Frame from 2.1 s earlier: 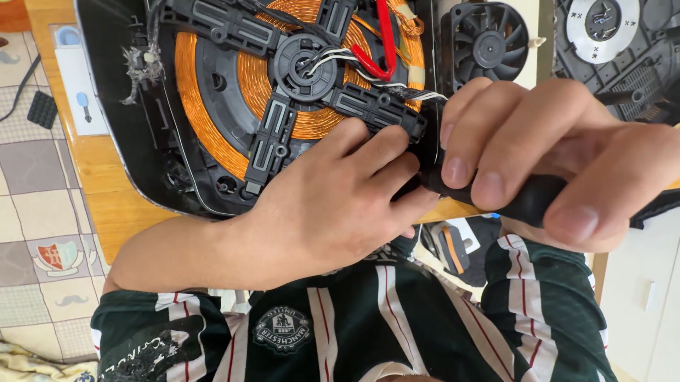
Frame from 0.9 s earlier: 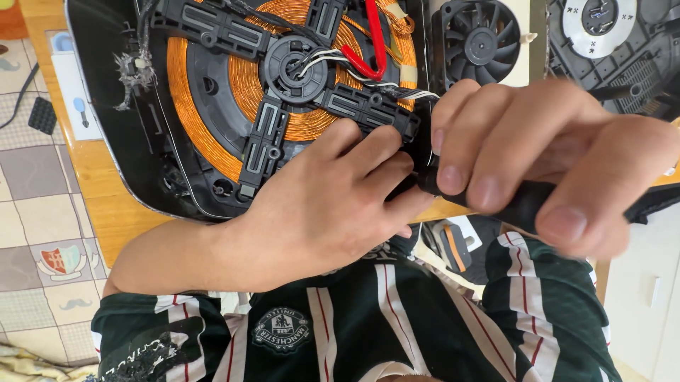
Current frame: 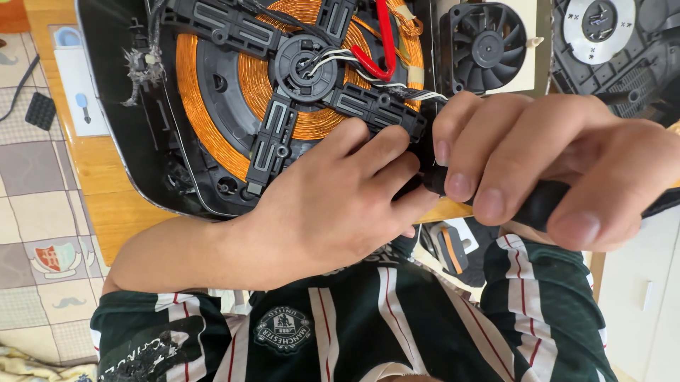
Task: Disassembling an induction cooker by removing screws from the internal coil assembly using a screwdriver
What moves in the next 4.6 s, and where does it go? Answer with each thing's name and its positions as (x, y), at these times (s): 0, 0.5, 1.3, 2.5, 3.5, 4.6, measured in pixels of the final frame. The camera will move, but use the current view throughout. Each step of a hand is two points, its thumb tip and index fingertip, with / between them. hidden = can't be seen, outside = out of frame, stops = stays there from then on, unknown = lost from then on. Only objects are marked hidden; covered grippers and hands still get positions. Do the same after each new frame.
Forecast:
black-handled screwdriver: (526, 204) (522, 205) (512, 213) (516, 210) (526, 209) (524, 210)
left hand: (422, 208)/(413, 187) (421, 212)/(416, 186) (423, 195)/(414, 189) (422, 214)/(411, 189) (424, 202)/(410, 192) (414, 222)/(407, 191)
right hand: (566, 219)/(575, 237) (573, 223)/(573, 234) (559, 237)/(584, 244) (579, 228)/(575, 238) (567, 213)/(579, 233) (569, 225)/(579, 239)

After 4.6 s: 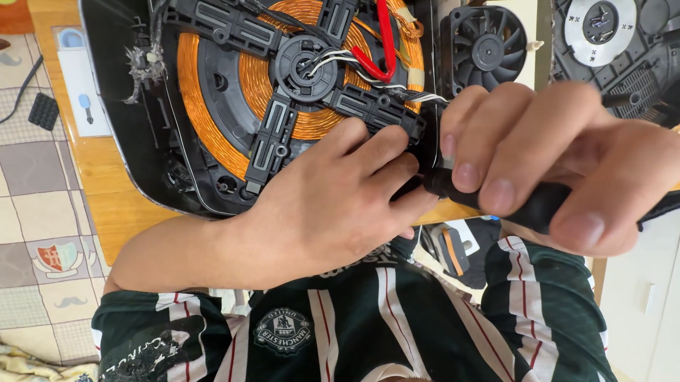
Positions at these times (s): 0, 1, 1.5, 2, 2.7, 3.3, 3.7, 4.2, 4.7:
black-handled screwdriver: (523, 210) (507, 211) (506, 210) (510, 217) (509, 212) (522, 212) (516, 212) (518, 219) (512, 218)
left hand: (414, 223)/(407, 192) (409, 189)/(406, 194) (414, 197)/(420, 186) (416, 220)/(423, 188) (417, 211)/(420, 189) (413, 223)/(418, 187) (414, 221)/(414, 188) (421, 215)/(422, 191) (419, 221)/(423, 190)
right hand: (569, 225)/(578, 239) (524, 267)/(573, 251) (528, 268)/(569, 250) (557, 253)/(568, 251) (559, 249)/(566, 250) (568, 235)/(568, 246) (559, 243)/(566, 254) (567, 254)/(569, 260) (564, 253)/(567, 256)

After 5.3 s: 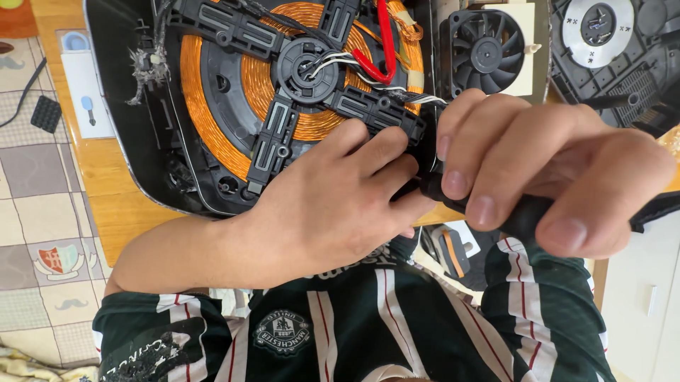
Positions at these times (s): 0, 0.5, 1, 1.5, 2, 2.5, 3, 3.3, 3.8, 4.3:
black-handled screwdriver: (516, 218) (515, 215) (514, 211) (519, 213) (519, 210) (510, 212) (508, 211) (531, 203) (520, 204) (522, 206)
left hand: (421, 215)/(422, 186) (420, 211)/(420, 186) (418, 205)/(415, 189) (422, 204)/(421, 190) (419, 217)/(412, 190) (422, 207)/(417, 191) (418, 213)/(412, 190) (418, 210)/(411, 185) (415, 221)/(410, 188) (414, 221)/(407, 193)
right hand: (570, 227)/(567, 240) (569, 235)/(566, 248) (559, 234)/(568, 245) (568, 239)/(571, 252) (571, 231)/(569, 243) (560, 237)/(567, 243) (542, 253)/(567, 248) (573, 218)/(566, 234) (562, 220)/(568, 235) (561, 225)/(573, 236)

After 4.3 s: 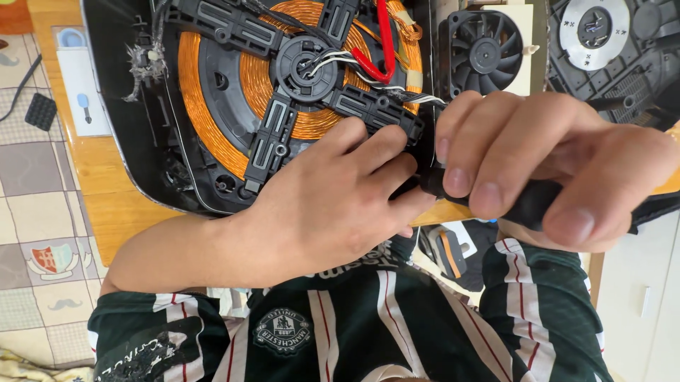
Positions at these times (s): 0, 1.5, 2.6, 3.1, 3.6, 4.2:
black-handled screwdriver: (521, 204) (508, 199) (515, 209) (513, 207) (509, 206) (515, 204)
left hand: (413, 220)/(405, 193) (417, 220)/(411, 191) (418, 206)/(409, 189) (397, 184)/(404, 192) (402, 184)/(411, 188) (403, 183)/(406, 190)
right hand: (559, 223)/(571, 234) (526, 230)/(570, 229) (554, 221)/(565, 236) (557, 227)/(566, 235) (553, 235)/(566, 235) (565, 226)/(564, 232)

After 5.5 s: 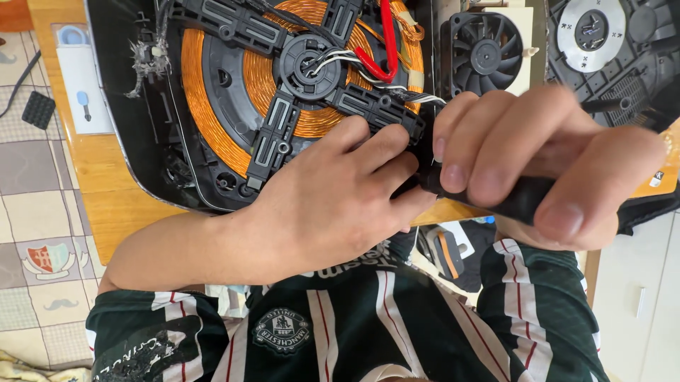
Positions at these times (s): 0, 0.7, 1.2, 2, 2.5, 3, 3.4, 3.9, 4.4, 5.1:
black-handled screwdriver: (514, 199) (507, 210) (504, 213) (514, 214) (506, 212) (504, 214) (515, 220) (515, 230) (505, 234) (499, 225)
left hand: (407, 185)/(405, 191) (421, 191)/(423, 184) (416, 193)/(412, 190) (410, 181)/(417, 189) (414, 186)/(424, 184) (418, 189)/(424, 184) (411, 187)/(423, 188) (400, 184)/(420, 192) (406, 198)/(407, 200) (406, 191)/(421, 193)
right hand: (563, 203)/(562, 223) (532, 257)/(563, 246) (531, 266)/(564, 244) (553, 233)/(561, 242) (531, 255)/(560, 242) (533, 270)/(568, 250) (568, 257)/(560, 247) (553, 259)/(560, 261) (548, 269)/(554, 271) (538, 277)/(566, 259)

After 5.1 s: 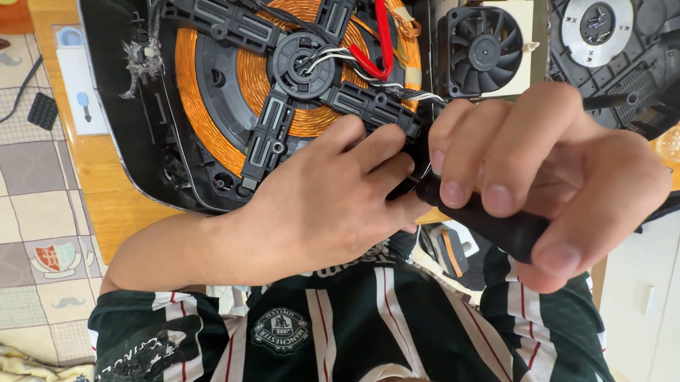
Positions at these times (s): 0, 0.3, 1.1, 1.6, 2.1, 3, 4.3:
black-handled screwdriver: (495, 226) (509, 224) (500, 219) (498, 218) (502, 215) (501, 212) (516, 213)
left hand: (402, 190)/(418, 192) (397, 183)/(425, 192) (409, 191)/(419, 189) (409, 191)/(413, 196) (419, 192)/(424, 187) (407, 187)/(419, 187) (408, 184)/(422, 189)
right hand: (534, 280)/(563, 262) (563, 244)/(558, 255) (534, 264)/(564, 255) (542, 261)/(558, 259) (561, 244)/(560, 241) (553, 258)/(560, 232) (567, 234)/(565, 237)

